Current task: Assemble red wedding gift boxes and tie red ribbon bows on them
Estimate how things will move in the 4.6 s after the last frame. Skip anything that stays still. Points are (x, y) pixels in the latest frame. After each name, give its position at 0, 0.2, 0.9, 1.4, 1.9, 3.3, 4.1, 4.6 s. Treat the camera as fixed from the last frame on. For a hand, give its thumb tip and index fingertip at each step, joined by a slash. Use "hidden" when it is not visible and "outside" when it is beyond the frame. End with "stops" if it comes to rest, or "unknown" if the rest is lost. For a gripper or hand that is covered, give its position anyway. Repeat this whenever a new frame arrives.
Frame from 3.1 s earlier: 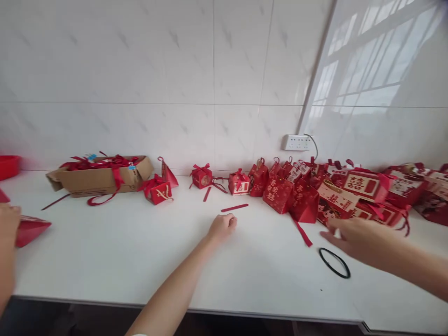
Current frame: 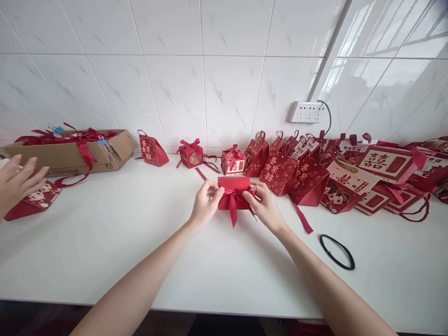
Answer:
left hand: (224, 188)/(218, 193) (224, 191)/(223, 189) (225, 192)/(223, 193) (228, 194)/(221, 187) (223, 188)/(223, 189) (229, 190)/(226, 196) (226, 192)/(218, 200) (227, 197)/(222, 200)
right hand: (244, 191)/(242, 193) (247, 189)/(244, 196) (250, 187)/(250, 192) (244, 194)/(247, 194) (248, 188)/(251, 193) (247, 195)/(251, 200) (251, 190)/(255, 199) (249, 190)/(255, 197)

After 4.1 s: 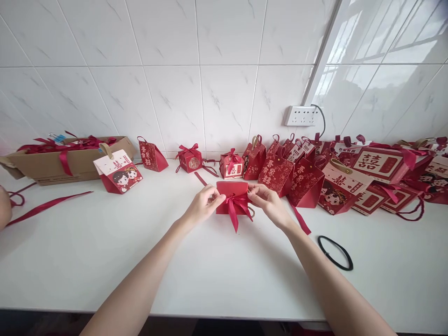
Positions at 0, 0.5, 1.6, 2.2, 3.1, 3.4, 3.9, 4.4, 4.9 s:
left hand: (224, 195)/(216, 203) (226, 200)/(220, 203) (226, 198)/(221, 199) (224, 197)/(220, 201) (215, 186)/(211, 187) (206, 183)/(202, 183) (177, 175)/(172, 177) (180, 180)/(177, 179) (216, 190)/(212, 192)
right hand: (248, 193)/(253, 202) (246, 193)/(253, 200) (245, 193)/(252, 199) (245, 198)/(253, 201) (258, 188)/(258, 180) (270, 180)/(269, 182) (284, 180)/(287, 183) (274, 182)/(276, 184) (247, 190)/(244, 187)

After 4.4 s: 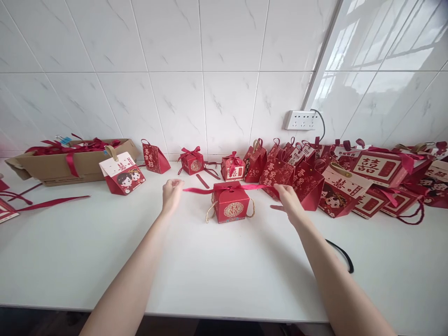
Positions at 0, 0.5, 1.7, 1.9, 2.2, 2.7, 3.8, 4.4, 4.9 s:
red gift box with gold emblem, rope handles and ribbon bow: (231, 203) (231, 203) (233, 209) (233, 210) (233, 210) (232, 213) (243, 220) stops
left hand: (183, 182)/(180, 181) (218, 192)/(214, 194) (220, 196)/(211, 203) (220, 197)/(212, 203) (219, 198)/(211, 204) (217, 203)/(206, 207) (226, 211)/(224, 205) (254, 195)/(243, 205) (243, 190)/(240, 191)
right hand: (275, 185)/(276, 187) (248, 192)/(245, 189) (249, 198)/(256, 206) (250, 198)/(260, 206) (251, 200)/(255, 210) (252, 204)/(257, 212) (247, 199)/(239, 198) (245, 198)/(241, 200) (244, 200)/(240, 204)

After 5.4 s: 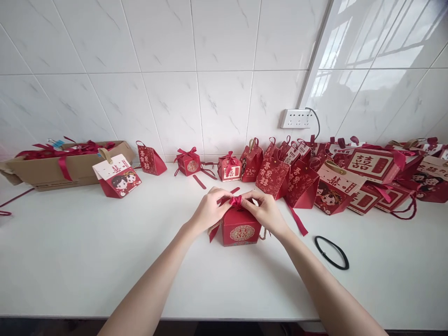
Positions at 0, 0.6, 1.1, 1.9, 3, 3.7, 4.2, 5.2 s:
left hand: (232, 201)/(235, 201) (239, 203)/(235, 210) (238, 200)/(244, 208) (236, 201)/(241, 209) (232, 206)/(229, 215) (231, 205)/(222, 215) stops
right hand: (241, 200)/(238, 203) (242, 199)/(240, 202) (243, 196)/(239, 201) (242, 207)/(239, 209) (245, 207)/(253, 214) (245, 208)/(246, 210) (251, 206)/(244, 210) (264, 210)/(262, 208)

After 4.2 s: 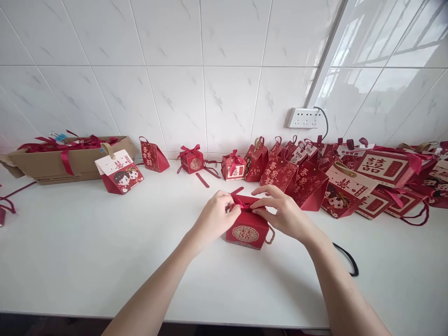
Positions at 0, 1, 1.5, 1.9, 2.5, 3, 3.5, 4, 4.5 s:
red gift box with gold emblem, rope handles and ribbon bow: (247, 224) (249, 229) (248, 219) (237, 203) (241, 206) (241, 206) (241, 205) (239, 207) (239, 201)
left hand: (238, 204)/(230, 215) (240, 207)/(230, 217) (238, 201)/(234, 209) (226, 193)/(224, 199) (230, 195)/(225, 206) (230, 197)/(224, 206) (228, 193)/(225, 204) (230, 193)/(222, 205) (230, 198)/(225, 210)
right hand: (257, 207)/(251, 211) (272, 211)/(270, 210) (258, 204)/(258, 207) (248, 193)/(248, 192) (247, 194)/(249, 201) (246, 198)/(250, 203) (252, 197)/(255, 204) (248, 198)/(249, 202) (249, 204)/(251, 208)

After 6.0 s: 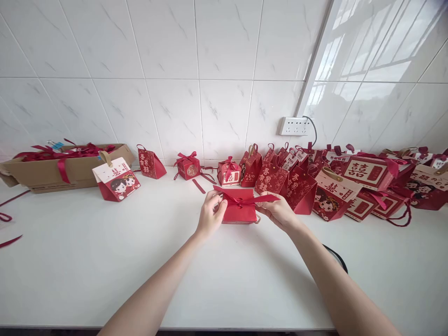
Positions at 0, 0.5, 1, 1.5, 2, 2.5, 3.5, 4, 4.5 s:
red gift box with gold emblem, rope handles and ribbon bow: (239, 206) (239, 206) (238, 207) (240, 210) (234, 221) (230, 226) (232, 225) (234, 230) (232, 227)
left hand: (226, 200)/(220, 210) (225, 202)/(219, 211) (224, 202)/(217, 212) (227, 199)/(221, 202) (225, 202)/(225, 203) (227, 213)/(229, 198) (237, 211)/(231, 205) (239, 221)/(229, 207) (238, 215)/(229, 206)
right hand: (256, 201)/(261, 202) (257, 203)/(267, 202) (257, 201)/(269, 202) (257, 196)/(259, 198) (245, 210)/(253, 213) (222, 256)/(227, 228) (250, 222)/(259, 229) (247, 197)/(244, 191) (245, 202)/(247, 205)

